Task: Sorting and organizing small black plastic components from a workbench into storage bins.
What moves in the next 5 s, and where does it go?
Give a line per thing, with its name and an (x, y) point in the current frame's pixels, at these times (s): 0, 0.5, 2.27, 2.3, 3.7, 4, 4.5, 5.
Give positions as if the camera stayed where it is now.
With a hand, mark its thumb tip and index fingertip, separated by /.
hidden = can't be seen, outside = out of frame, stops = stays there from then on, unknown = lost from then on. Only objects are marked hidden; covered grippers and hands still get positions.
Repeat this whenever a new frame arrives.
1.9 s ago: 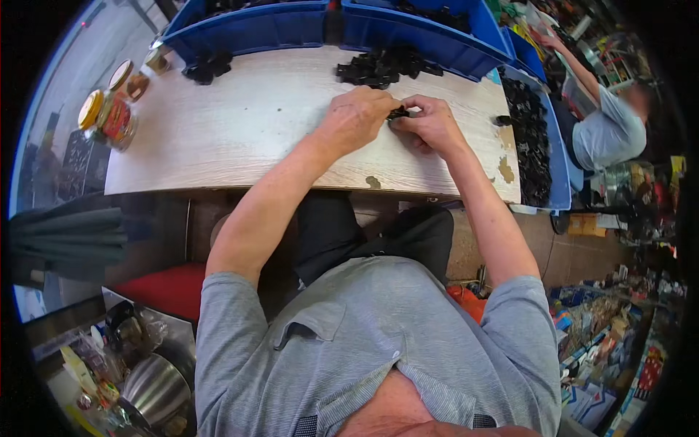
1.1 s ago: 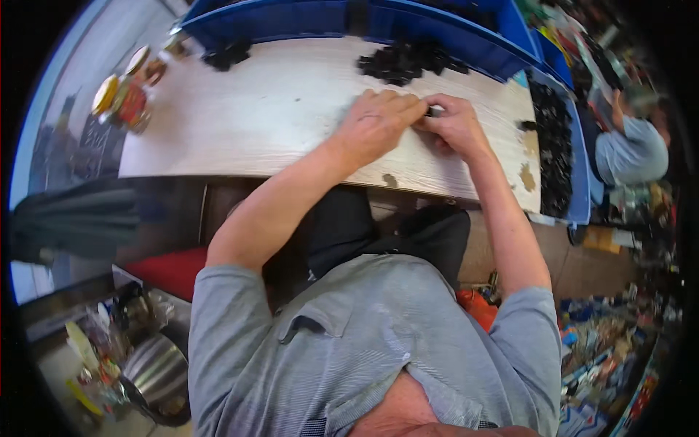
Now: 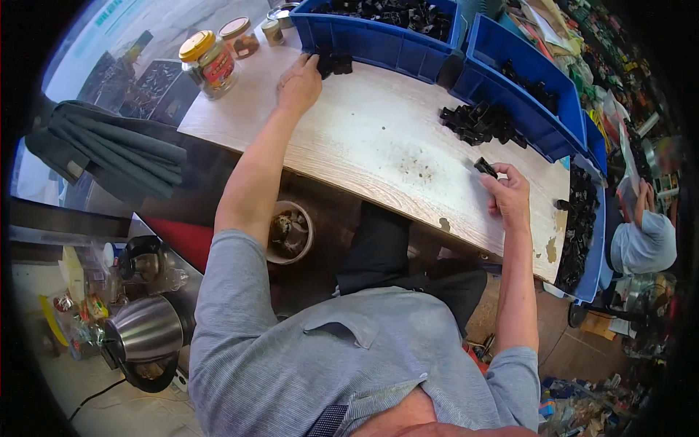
black plastic housing: hidden hidden (507, 153) (506, 157) (483, 173) (484, 173) (488, 178) (493, 173)
small black plastic insert: hidden (351, 85) (435, 138) (437, 136) hidden hidden hidden hidden
small black plastic insert: hidden (361, 98) (361, 98) (361, 98) (361, 98) (361, 98) (361, 98) (385, 112)
left hand: (312, 71)/(312, 54) (346, 88)/(345, 79) (427, 149)/(434, 136) (431, 153)/(438, 141) (472, 171)/(482, 164) (474, 172)/(486, 167) (469, 177)/(487, 173) (386, 91)/(370, 80)
right hand: (482, 176)/(490, 170) (492, 177)/(498, 175) (514, 155)/(515, 162) (513, 158)/(514, 166) (475, 179)/(479, 172) (476, 179)/(480, 171) (476, 182)/(480, 174) (494, 182)/(498, 177)

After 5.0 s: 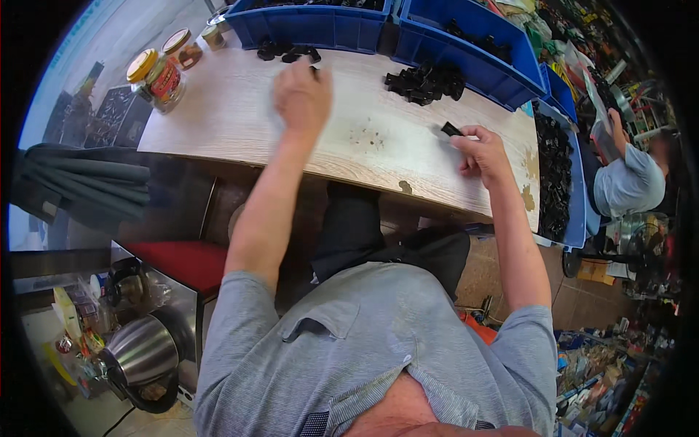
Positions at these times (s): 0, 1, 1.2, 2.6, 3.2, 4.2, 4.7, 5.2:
black plastic housing: hidden (452, 93) (456, 101) (443, 130) (525, 133) hidden hidden hidden
black plastic housing: hidden hidden hidden hidden hidden (462, 102) (441, 112) (425, 121)
small black plastic insert: (327, 89) (381, 112) (378, 108) hidden hidden hidden hidden hidden
small black plastic insert: (315, 72) (315, 72) (315, 72) (315, 72) (326, 73) (381, 89) (435, 103) hidden
left hand: (327, 70)/(310, 62) (368, 121)/(373, 111) (368, 117)/(371, 106) (425, 133)/(438, 125) (316, 75)/(322, 70) (371, 96)/(372, 87) (432, 109)/(433, 101) (412, 121)/(424, 116)
right hand: (453, 139)/(457, 134) (451, 90)/(456, 96) (454, 107)/(457, 111) (434, 139)/(438, 128) (531, 131)/(530, 135) (462, 103)/(464, 108) (436, 120)/(441, 127) (419, 130)/(424, 120)

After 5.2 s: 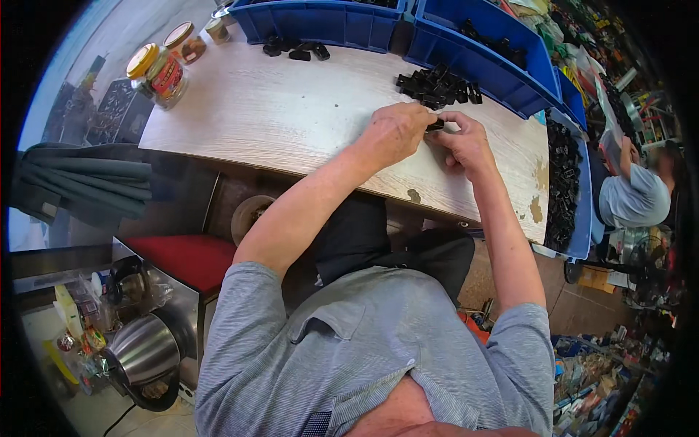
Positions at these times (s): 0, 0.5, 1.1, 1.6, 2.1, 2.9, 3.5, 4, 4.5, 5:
black plastic housing: (436, 125) (430, 124) (432, 126) (538, 137) hidden hidden hidden hidden hidden hidden
black plastic housing: hidden hidden (477, 95) (477, 95) (479, 96) (470, 126) (451, 142) (450, 143) (481, 133) (546, 149)
small black plastic insert: (321, 51) (321, 51) (321, 51) (356, 68) (368, 79) (366, 93) hidden hidden hidden hidden
small black plastic insert: (299, 55) (299, 55) (299, 55) (299, 55) (299, 55) (299, 55) (299, 55) (299, 55) (314, 64) (329, 75)
left hand: (423, 125)/(435, 120) (417, 121)/(430, 112) (404, 105)/(409, 96) (352, 86)/(362, 83) (357, 93)/(371, 89) (359, 101)/(362, 87) (438, 138)/(450, 132) (433, 149)/(444, 141) (312, 59)/(309, 50) (347, 76)/(345, 68)
right hand: (429, 134)/(435, 123) (427, 133)/(434, 126) (432, 136)/(437, 129) (536, 134)/(537, 137) (475, 103)/(486, 102) (473, 136)/(477, 135) (446, 150)/(449, 144) (443, 151)/(446, 143) (490, 138)/(492, 139) (493, 115)/(499, 115)

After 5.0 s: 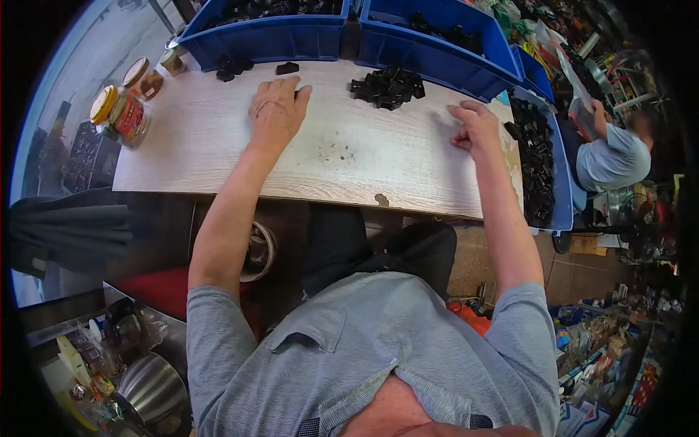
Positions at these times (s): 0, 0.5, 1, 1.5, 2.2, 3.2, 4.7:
black plastic housing: hidden hidden hidden (417, 87) (405, 131) (408, 134) hidden
small black plastic insert: (283, 93) (300, 103) (315, 106) (323, 106) (377, 124) hidden hidden
small black plastic insert: (287, 68) (287, 68) (287, 68) (287, 68) (287, 68) (287, 68) (303, 90)
left hand: (301, 90)/(298, 83) (297, 108)/(294, 94) (310, 113)/(306, 101) (316, 114)/(317, 100) (368, 128)/(372, 115) (394, 134)/(408, 125) (294, 89)/(303, 80)
right hand: (454, 105)/(461, 104) (418, 95)/(425, 95) (412, 93)/(422, 92) (417, 89)/(421, 90) (416, 133)/(418, 132) (407, 144)/(409, 134) (506, 120)/(509, 119)

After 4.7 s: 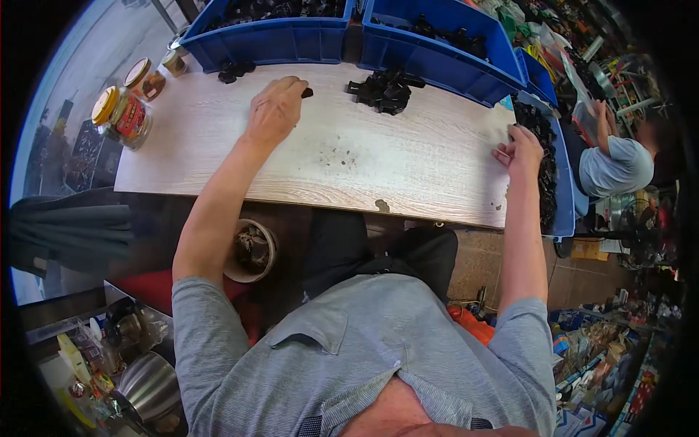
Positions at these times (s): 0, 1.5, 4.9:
small black plastic insert: (307, 93) (343, 121) hidden
left hand: (298, 92)/(307, 83) (334, 128)/(339, 115) unknown
right hand: (511, 126)/(514, 125) (418, 93)/(426, 89) (390, 111)/(398, 99)

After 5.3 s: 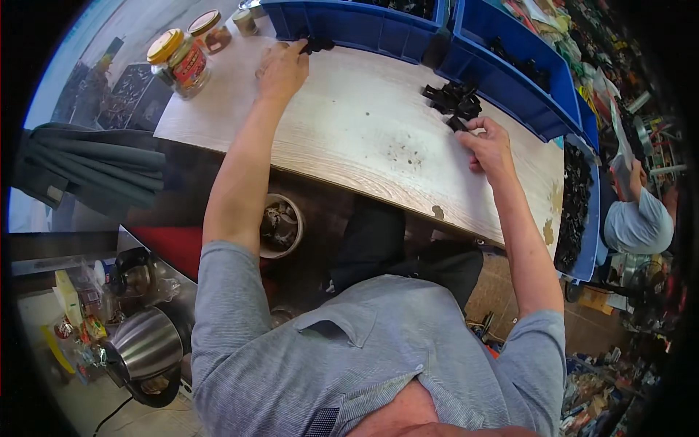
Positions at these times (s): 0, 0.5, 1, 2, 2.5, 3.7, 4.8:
black plastic housing: (457, 125) (462, 127) (460, 126) (450, 145) (453, 149) (449, 139) (558, 156)
small black plastic insert: (305, 47) (312, 67) (327, 89) (445, 137) hidden hidden hidden
left hand: (300, 53)/(300, 40) (316, 67)/(308, 60) (336, 92)/(324, 84) (435, 138)/(446, 130) (439, 149)/(455, 140) (321, 60)/(326, 55) (375, 109)/(378, 99)
right hand: (458, 132)/(466, 129) (458, 142)/(466, 140) (458, 135)/(466, 130) (443, 154)/(448, 146) (442, 155)/(447, 146) (449, 150)/(456, 145) (477, 105)/(480, 113)

